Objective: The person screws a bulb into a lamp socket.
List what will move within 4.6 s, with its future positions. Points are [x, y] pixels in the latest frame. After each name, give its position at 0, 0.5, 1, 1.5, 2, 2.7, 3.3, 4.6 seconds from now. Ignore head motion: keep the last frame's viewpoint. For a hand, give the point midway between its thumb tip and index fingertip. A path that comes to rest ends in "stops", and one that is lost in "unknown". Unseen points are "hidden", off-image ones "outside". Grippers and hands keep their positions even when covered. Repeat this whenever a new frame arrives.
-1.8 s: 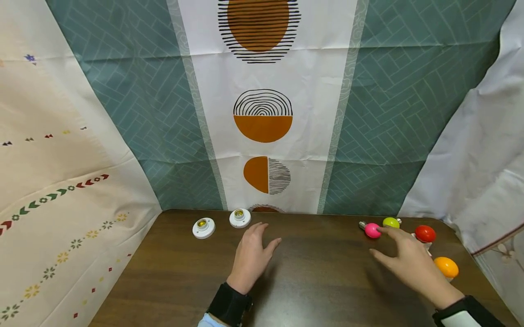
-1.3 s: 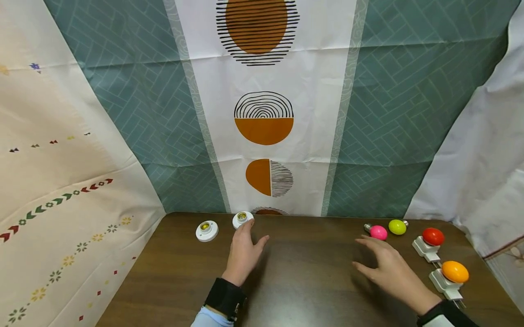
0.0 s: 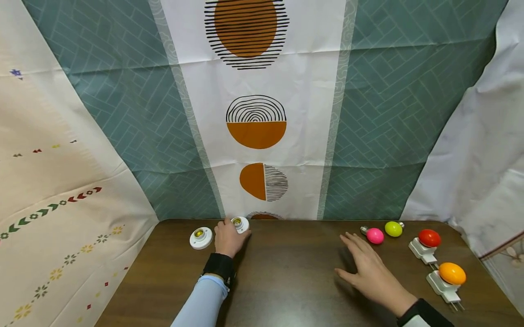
white round lamp socket: [239, 224] [240, 227] [245, 230] [260, 227] [279, 235] [285, 248] [287, 256] [293, 259]
pink light bulb: [373, 235] [373, 235] [373, 235] [373, 235] [373, 235] [367, 236] [366, 243] [327, 237]
left hand: [237, 227] [237, 231] [243, 234] [260, 228] [280, 236] [285, 248] [287, 256] [293, 258]
right hand: [337, 254] [336, 254] [343, 250] [356, 234] [358, 226] [361, 240] [361, 244] [324, 238]

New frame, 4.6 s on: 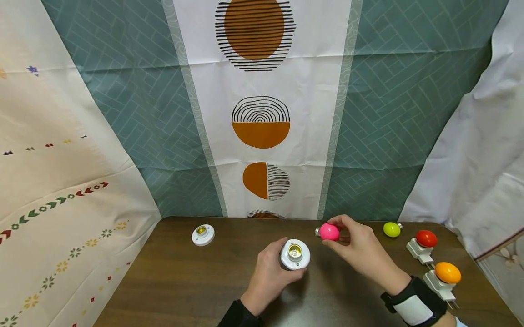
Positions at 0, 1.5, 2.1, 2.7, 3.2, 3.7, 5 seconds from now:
pink light bulb: [328, 233] [297, 251] [299, 251] [298, 249] stops
right hand: [325, 235] [294, 254] [296, 253] [293, 251] [294, 250] stops

